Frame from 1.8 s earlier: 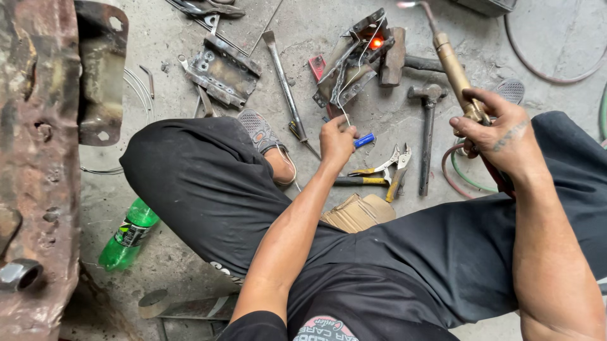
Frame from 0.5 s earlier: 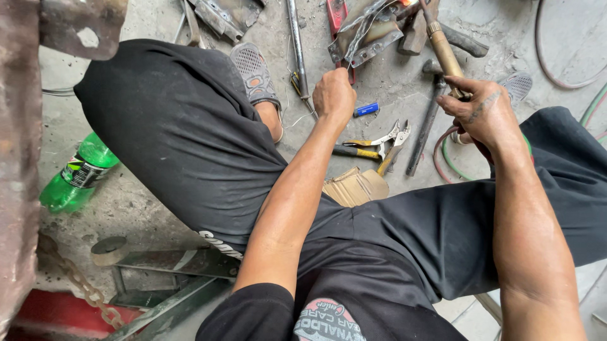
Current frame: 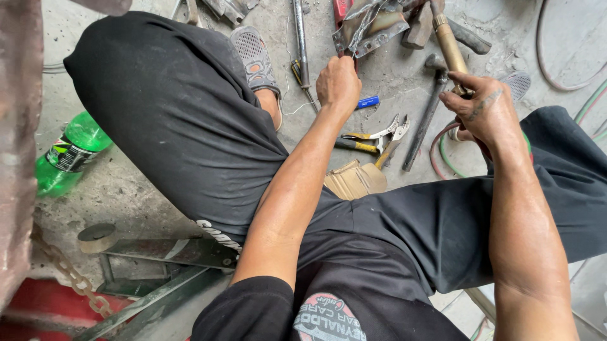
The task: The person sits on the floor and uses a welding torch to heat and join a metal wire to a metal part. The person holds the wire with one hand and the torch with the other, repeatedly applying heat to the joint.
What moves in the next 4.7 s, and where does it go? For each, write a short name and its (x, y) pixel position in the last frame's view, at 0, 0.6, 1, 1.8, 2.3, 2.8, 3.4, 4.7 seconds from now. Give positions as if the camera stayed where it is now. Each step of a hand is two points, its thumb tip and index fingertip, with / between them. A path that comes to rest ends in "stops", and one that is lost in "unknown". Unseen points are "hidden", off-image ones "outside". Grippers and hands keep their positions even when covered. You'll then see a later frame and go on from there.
thin bent metal wire: (348, 50) (347, 51) (346, 52) (354, 43) (367, 55) (371, 58) (359, 51) (339, 68)
left hand: (350, 73)/(350, 70) (347, 74)/(347, 71) (345, 75)/(346, 73) (345, 62)/(347, 60) (360, 66)/(371, 46) (373, 63)/(386, 38) (351, 51)/(349, 55) (317, 81)/(321, 75)

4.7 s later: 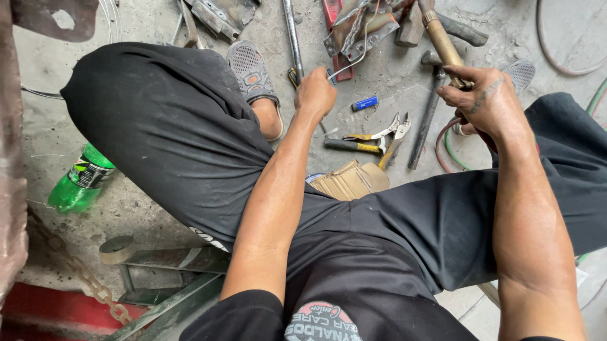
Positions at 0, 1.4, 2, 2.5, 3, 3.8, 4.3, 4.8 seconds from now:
thin bent metal wire: (343, 69) (367, 77) stops
left hand: (323, 85)/(326, 78) (361, 87)/(362, 95) (360, 90)/(361, 99) (359, 87)/(360, 92) (357, 85)/(358, 83) (360, 87)/(358, 79) (364, 88)/(362, 81) (365, 91)/(361, 86)

